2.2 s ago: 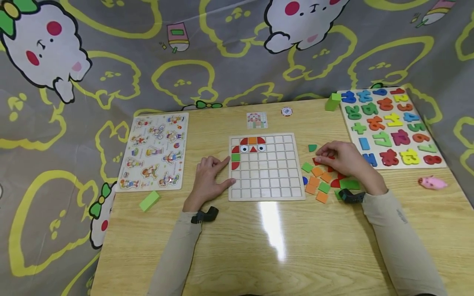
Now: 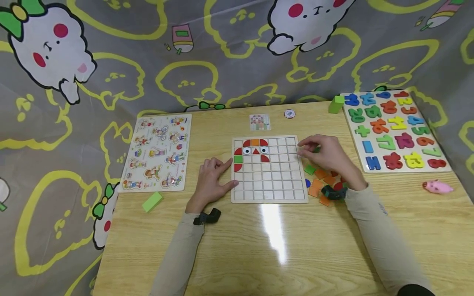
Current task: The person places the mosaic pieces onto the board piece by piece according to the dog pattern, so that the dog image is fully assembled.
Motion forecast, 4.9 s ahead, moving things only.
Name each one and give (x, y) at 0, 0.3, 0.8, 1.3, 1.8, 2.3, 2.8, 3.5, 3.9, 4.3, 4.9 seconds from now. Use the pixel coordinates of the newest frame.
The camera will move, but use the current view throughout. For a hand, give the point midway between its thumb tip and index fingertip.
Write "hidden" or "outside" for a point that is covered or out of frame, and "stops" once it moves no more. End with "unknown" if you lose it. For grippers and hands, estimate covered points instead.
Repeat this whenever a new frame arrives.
red quarter-circle tile: (332, 166) (332, 166) (329, 160) (305, 152) (268, 165) stops
red quarter-circle tile: (346, 166) (346, 166) (346, 166) (346, 166) (346, 166) (346, 166) (346, 166) (343, 166) (333, 160) (289, 145) (247, 157)
right hand: (305, 150) (336, 158) (331, 160) (311, 152) (277, 163) (274, 165) (291, 158) (348, 166) (341, 158) (296, 144) (253, 157)

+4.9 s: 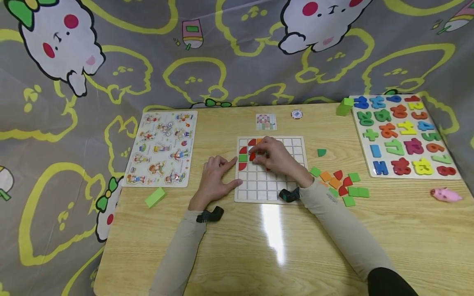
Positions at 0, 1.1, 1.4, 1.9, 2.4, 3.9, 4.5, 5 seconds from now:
red quarter-circle tile: (338, 174) (343, 177) (344, 178) (334, 160) (266, 160) (252, 166) stops
dark green quarter-circle tile: (321, 152) (321, 152) (321, 152) (321, 152) (321, 152) hidden (323, 154) (332, 155)
right hand: (259, 157) (325, 159) (346, 174) (340, 157) (274, 161) (296, 151) (325, 155) (334, 156)

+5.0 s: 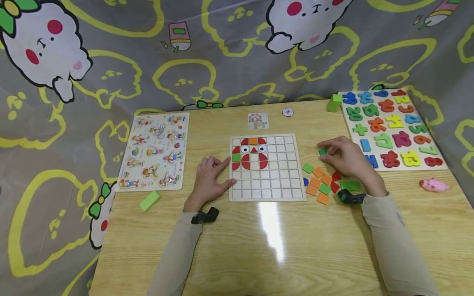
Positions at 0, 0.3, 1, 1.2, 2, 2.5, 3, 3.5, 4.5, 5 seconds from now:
orange square tile: (318, 172) (318, 171) (293, 154) (271, 157) (255, 165) stops
green square tile: (307, 168) (307, 168) (307, 168) (307, 168) (307, 168) (307, 168) (307, 168) (307, 168) (326, 161) (270, 166)
right hand: (325, 153) (320, 170) (300, 153) (279, 156) (262, 166) (257, 165) (256, 165) (309, 152) (328, 161) (280, 166)

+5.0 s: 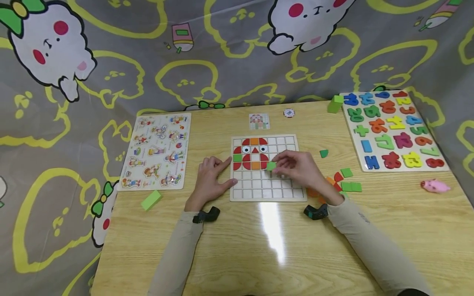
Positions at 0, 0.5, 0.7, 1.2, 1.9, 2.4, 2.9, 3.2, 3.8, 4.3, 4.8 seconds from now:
green square tile: (271, 166) (257, 174) stops
green square tile: (347, 173) (347, 173) (347, 173) (346, 173) (346, 174) (298, 162) (260, 183) stops
right hand: (281, 167) (264, 174) (264, 173) (316, 164) (354, 175) (306, 162) (267, 185) (265, 185) (265, 178) (268, 175) (347, 182)

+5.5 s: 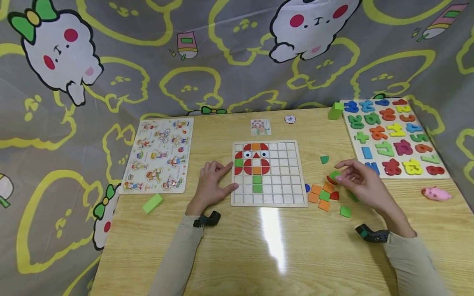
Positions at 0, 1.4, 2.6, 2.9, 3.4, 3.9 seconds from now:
green square tile: (335, 175) (257, 198) stops
orange square tile: (316, 190) (316, 190) (316, 190) (317, 188) (319, 185) (311, 163)
right hand: (340, 175) (265, 198) (275, 193) (316, 182) (324, 185) (315, 163)

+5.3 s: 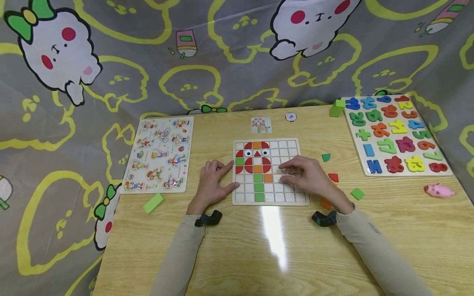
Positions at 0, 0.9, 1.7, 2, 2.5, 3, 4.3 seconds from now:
orange square tile: hidden (318, 180) (274, 182) (269, 186) stops
orange square tile: (331, 186) (331, 186) (331, 186) (331, 186) (331, 186) hidden (303, 166)
right hand: (288, 174) (321, 178) (282, 182) (276, 187) (276, 186) (290, 180) (308, 166)

